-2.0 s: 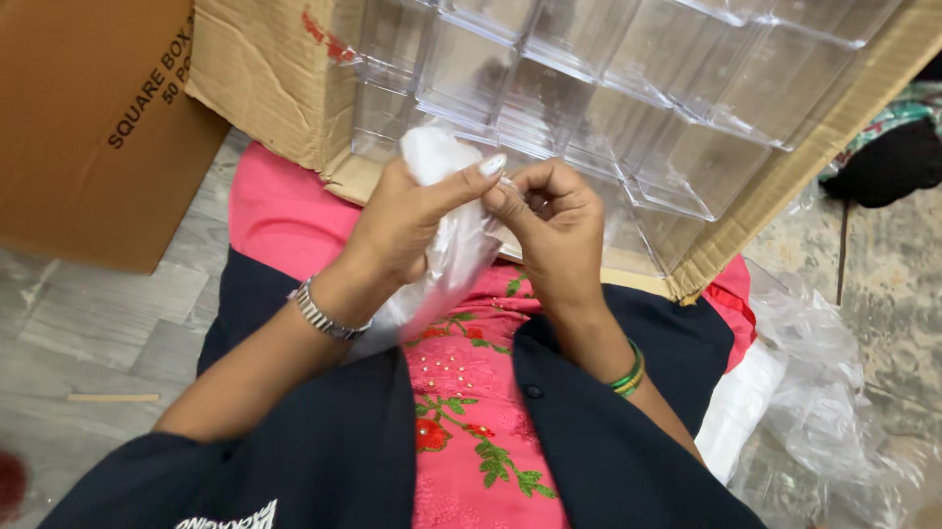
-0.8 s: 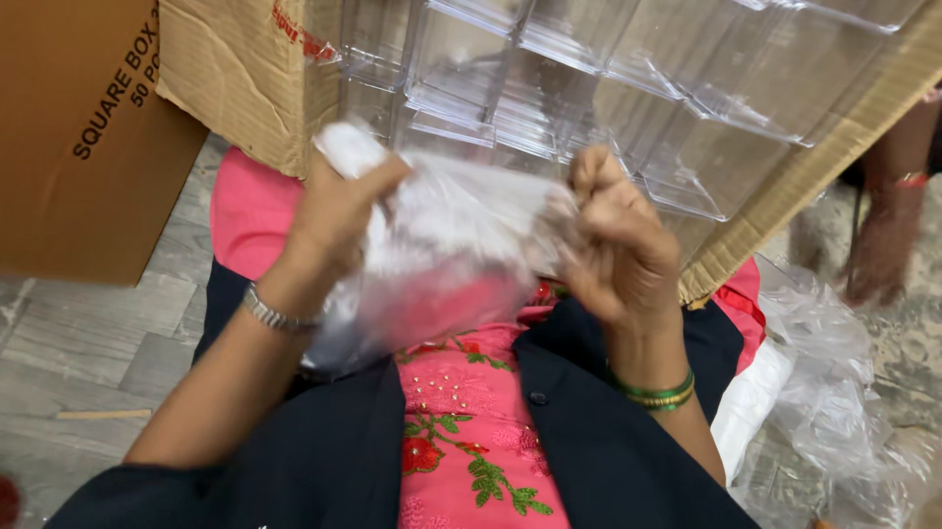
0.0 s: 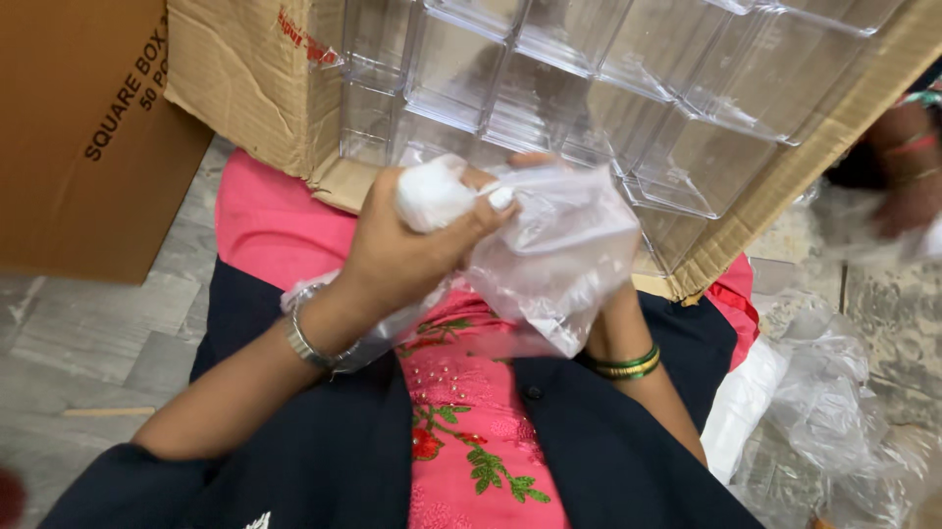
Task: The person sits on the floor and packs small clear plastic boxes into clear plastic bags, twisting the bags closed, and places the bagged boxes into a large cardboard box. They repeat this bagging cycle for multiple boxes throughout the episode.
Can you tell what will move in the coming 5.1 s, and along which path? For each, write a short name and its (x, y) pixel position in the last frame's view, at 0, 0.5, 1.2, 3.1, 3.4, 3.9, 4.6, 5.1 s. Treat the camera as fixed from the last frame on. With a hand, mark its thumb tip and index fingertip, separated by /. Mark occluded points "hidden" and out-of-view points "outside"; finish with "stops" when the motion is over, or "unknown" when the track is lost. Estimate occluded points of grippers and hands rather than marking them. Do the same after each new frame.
bunch of clear plastic bags: (405, 250) (280, 273) (109, 376) (433, 138) (497, 220) (410, 219) (313, 279) (340, 302)
clear plastic bag: (556, 257) (811, 287) (836, 352) (820, 410) stops
small clear plastic box: (559, 250) (812, 288) hidden hidden hidden hidden hidden hidden
clear plastic bag: hidden hidden hidden hidden (519, 242) (492, 245) (484, 332) (397, 212)
left hand: (491, 197)/(483, 188) (340, 134)/(326, 148) (157, 232)/(130, 229) (452, 54)/(464, 28) (491, 121)/(528, 108) (453, 194)/(427, 181) (320, 314)/(326, 292) (427, 205)/(432, 207)
right hand: (543, 189)/(510, 145) (851, 309)/(845, 258) (888, 361)/(905, 386) (591, 200)/(587, 180) (543, 198)/(548, 189) (563, 223)/(571, 213) (518, 346)/(495, 327) (586, 212)/(612, 216)

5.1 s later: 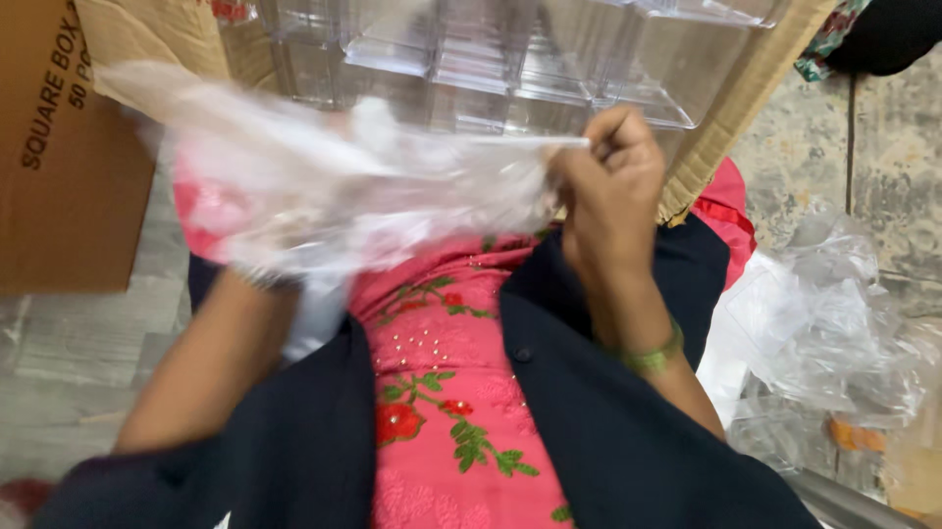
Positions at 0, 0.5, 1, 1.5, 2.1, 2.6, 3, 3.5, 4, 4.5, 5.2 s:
bunch of clear plastic bags: (324, 279) (371, 211) (392, 247) (392, 278) (362, 264) (418, 217) (440, 195) (122, 202) (193, 134) (322, 107) (332, 147)
clear plastic bag: (361, 176) (474, 120) (460, 129) (404, 184) (500, 250) (582, 316) (624, 327) (829, 274) (839, 297) stops
small clear plastic box: (471, 125) (480, 178) (478, 194) (497, 214) (525, 253) (602, 311) (655, 331) (827, 286) (803, 282) hidden hidden
small clear plastic box: hidden hidden hidden hidden hidden hidden hidden hidden (650, 84) (656, 82) (569, 67)
left hand: (394, 166)/(400, 167) (429, 118)/(421, 130) (421, 140)/(437, 164) (441, 178)/(454, 163) (449, 198)/(453, 189) (552, 200)/(534, 197) (599, 173)/(584, 161) (336, 185)/(334, 158) (334, 162)/(314, 145) (390, 82)/(383, 25) (391, 77)/(372, 71)
right hand: (554, 143)/(582, 142) (536, 154)/(524, 124) (538, 189)/(534, 130) (565, 173)/(544, 164) (547, 198)/(516, 190) (566, 313)/(519, 314) (663, 267)/(623, 265) (921, 279)/(888, 277) (885, 270)/(936, 265) (595, 89)/(713, 26) (512, 110)/(600, 35)

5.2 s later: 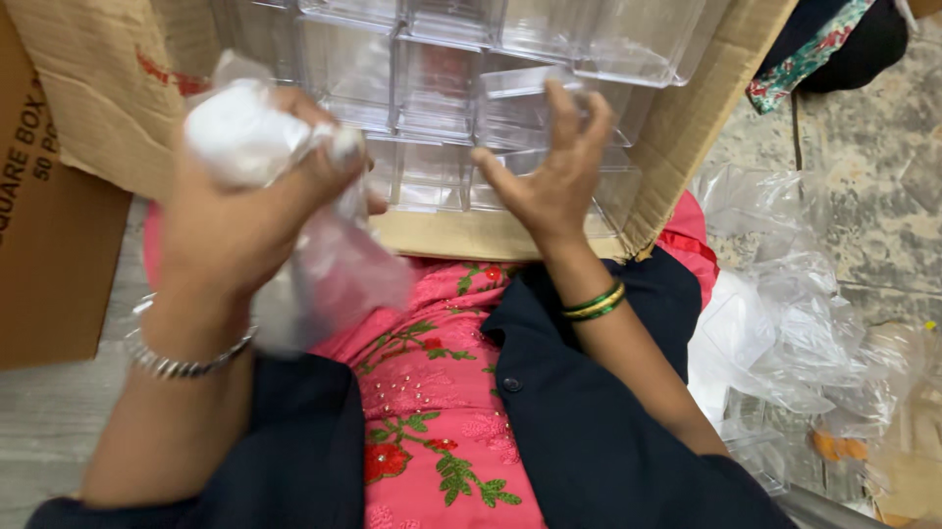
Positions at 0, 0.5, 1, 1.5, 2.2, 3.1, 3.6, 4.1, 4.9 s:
bunch of clear plastic bags: (302, 213) (397, 244) (379, 270) (376, 274) (375, 240) (350, 250) (390, 257) (362, 236) (379, 244)
clear plastic bag: hidden (428, 250) (454, 279) (461, 281) (434, 244) (451, 277) (553, 306) (711, 318) (796, 225)
small clear plastic box: hidden hidden (490, 183) (490, 183) (462, 180) (466, 251) (572, 307) (707, 321) hidden
small clear plastic box: (530, 118) (618, 128) stops
left hand: (357, 144)/(339, 139) (431, 172)/(402, 133) (438, 240)/(425, 222) (436, 231)/(431, 227) (403, 180)/(393, 183) (394, 194)/(398, 187) (451, 203)/(435, 196) (387, 173)/(392, 156) (418, 208)/(407, 190)
right hand: (480, 155)/(557, 85) (441, 197)/(451, 178) (501, 236)/(500, 228) (529, 244)/(515, 244) (515, 202)/(515, 159) (503, 213)/(475, 188) (610, 260)/(603, 221) (718, 328)/(718, 334) (647, 175)/(661, 105)

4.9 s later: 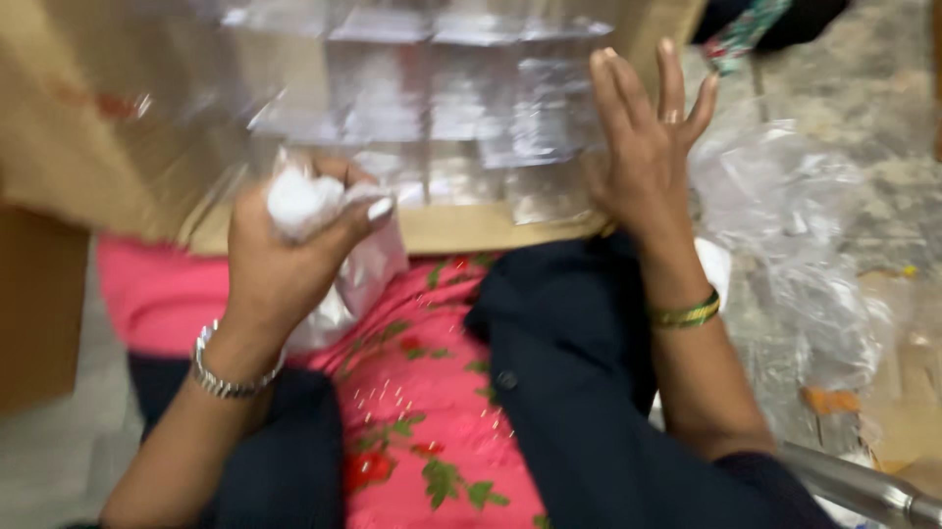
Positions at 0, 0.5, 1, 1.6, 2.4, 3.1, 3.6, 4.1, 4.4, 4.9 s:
bunch of clear plastic bags: (339, 250) (256, 280) (331, 265) (297, 282) (323, 264) (321, 280) (267, 220) (332, 240) (339, 222) (363, 248)
small clear plastic box: (556, 106) (394, 183) (419, 173) (419, 173) (374, 180) (391, 202) (395, 341) (759, 270) (804, 304) hidden
clear plastic bag: hidden hidden (358, 262) (370, 258) (364, 213) (387, 212) (383, 354) (763, 255) (812, 304) (803, 306)
left hand: (374, 209)/(360, 192) (301, 231)/(248, 193) (345, 220)/(317, 172) (320, 203)/(315, 198) (314, 175)/(313, 179) (318, 185)/(333, 181) (419, 259)/(411, 254) (372, 196)/(381, 162) (398, 239)/(401, 183) (389, 234)/(374, 177)
right hand: (610, 151)/(613, 78) (429, 193)/(422, 117) (400, 209)/(392, 195) (437, 195)/(422, 214) (429, 172)/(421, 135) (435, 173)/(426, 132) (473, 240)/(408, 254) (783, 261)/(795, 279) (774, 252)/(826, 302) (411, 232)/(411, 212)

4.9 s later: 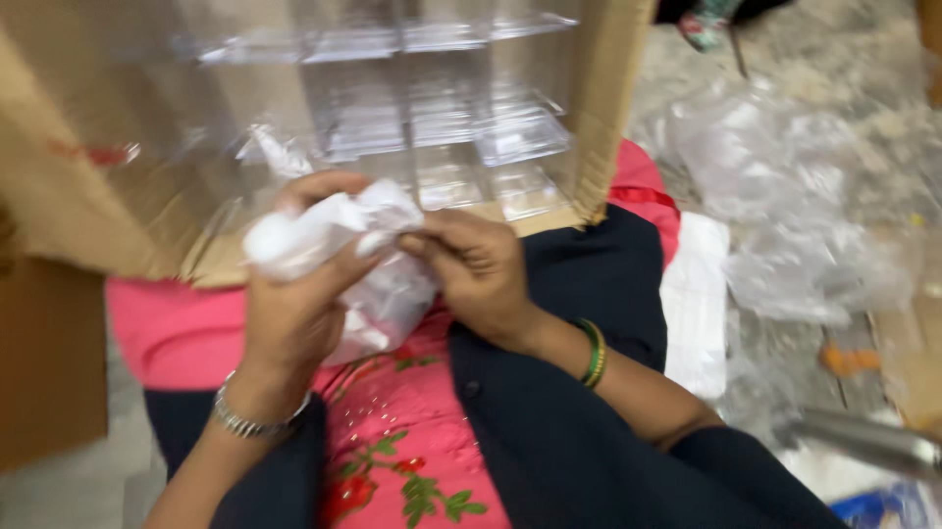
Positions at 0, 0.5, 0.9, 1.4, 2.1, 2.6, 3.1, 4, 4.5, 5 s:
bunch of clear plastic bags: (361, 264) (331, 264) (333, 279) (373, 271) (397, 275) (405, 253) (424, 258) (393, 281) (410, 284) (375, 274)
small clear plastic box: (523, 138) (523, 138) (523, 138) (523, 138) (523, 138) (523, 138) (518, 155) (511, 270) (566, 337) (805, 251)
clear plastic bag: (397, 264) (386, 249) (420, 261) (456, 280) (490, 277) (470, 219) (488, 218) (505, 274) (558, 336) (814, 257)
left hand: (384, 248)/(363, 194) (353, 231)/(327, 210) (356, 215)/(350, 219) (422, 222)/(415, 214) (432, 239)/(432, 226) (436, 185)/(448, 188) (456, 187)/(462, 196) (431, 195)/(438, 198) (440, 198)/(429, 196) (372, 190)/(370, 159)
right hand: (407, 243)/(404, 224) (425, 232)/(438, 170) (476, 219)/(465, 215) (536, 214)/(521, 230) (601, 205)/(586, 226) (546, 155)/(549, 101) (566, 173)/(548, 130) (493, 241)/(459, 208) (562, 268)/(544, 255) (822, 241)/(847, 246)

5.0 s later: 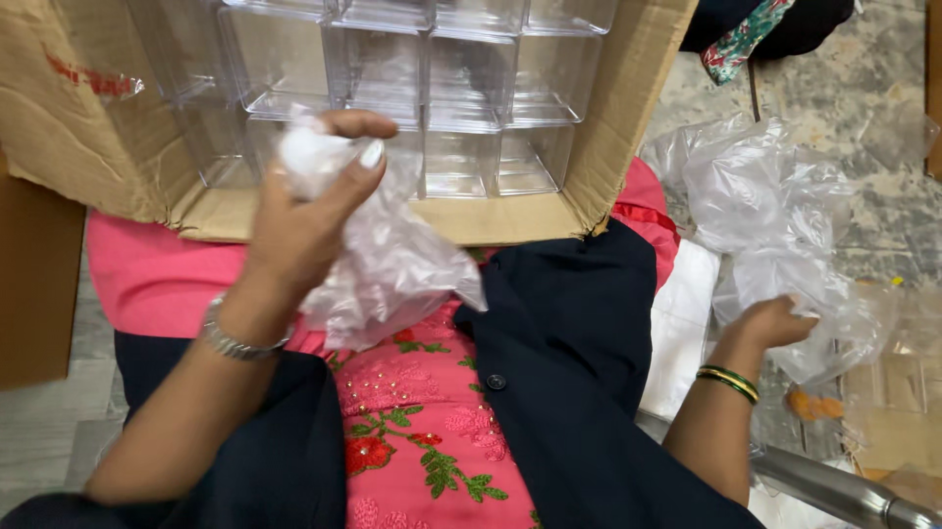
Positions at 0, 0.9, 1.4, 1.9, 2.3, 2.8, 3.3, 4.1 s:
bunch of clear plastic bags: (368, 250) (327, 283) (317, 287) (306, 279) (310, 259) (351, 256) (323, 255) (298, 252)
small clear plastic box: outside outside outside outside (568, 72) (437, 176) (420, 168) (420, 168)
clear plastic bag: hidden hidden hidden hidden hidden (406, 253) (423, 244) (391, 275)
left hand: (378, 164)/(381, 133) (347, 214)/(344, 191) (342, 223)/(338, 202) (316, 220)/(313, 189) (312, 187)/(298, 168) (366, 200)/(344, 181) (373, 189)/(356, 178) (324, 182)/(327, 186)
right hand: (804, 287)/(827, 296) outside outside outside (549, 105)/(631, 91) (461, 200)/(482, 166) (489, 191)/(486, 183) (459, 221)/(439, 242)

